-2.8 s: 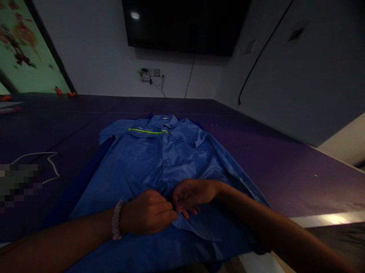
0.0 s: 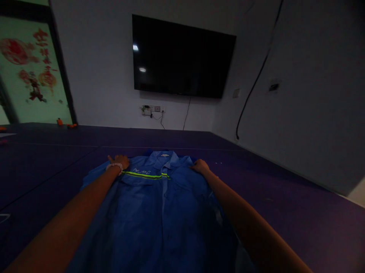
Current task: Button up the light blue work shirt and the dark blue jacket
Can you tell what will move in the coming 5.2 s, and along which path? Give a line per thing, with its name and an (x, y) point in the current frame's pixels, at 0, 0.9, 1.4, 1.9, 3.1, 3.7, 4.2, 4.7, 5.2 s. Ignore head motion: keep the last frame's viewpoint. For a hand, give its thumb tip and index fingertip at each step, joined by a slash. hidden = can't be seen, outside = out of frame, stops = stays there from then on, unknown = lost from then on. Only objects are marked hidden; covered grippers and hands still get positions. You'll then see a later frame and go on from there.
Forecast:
light blue work shirt: (162, 211) hidden hidden outside (309, 218) stops
dark blue jacket with neon stripes: outside outside outside outside (163, 242) (154, 237) (154, 241) (153, 244) (154, 240)
left hand: (129, 161)/(127, 159) (225, 65)/(203, 87) unknown

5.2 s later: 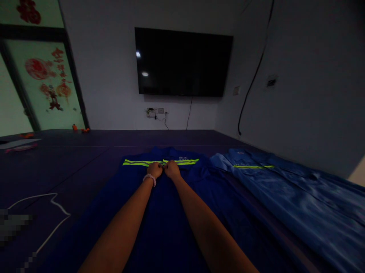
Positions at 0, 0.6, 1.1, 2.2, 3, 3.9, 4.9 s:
left hand: (161, 167)/(162, 167) (161, 166)/(162, 166) (162, 167)/(163, 167) (162, 167)/(163, 167) (165, 170)/(164, 167) (163, 169)/(166, 165) (164, 169)/(167, 161)

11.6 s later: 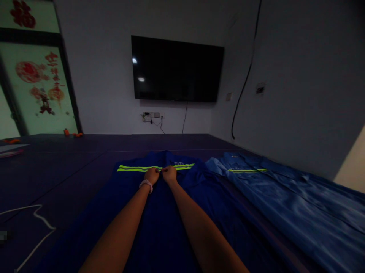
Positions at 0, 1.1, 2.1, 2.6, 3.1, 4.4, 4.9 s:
dark blue jacket with neon stripes: (160, 220) (159, 221) (159, 221) (160, 229) (160, 228) (158, 231) (158, 231)
left hand: (157, 173)/(160, 173) (156, 173)/(159, 173) (160, 167)/(158, 173) (162, 187)/(160, 188) (158, 187)/(160, 192) stops
right hand: (164, 172)/(160, 171) (164, 173)/(161, 172) (169, 172)/(164, 168) (169, 170)/(167, 166) (162, 190)/(161, 191) stops

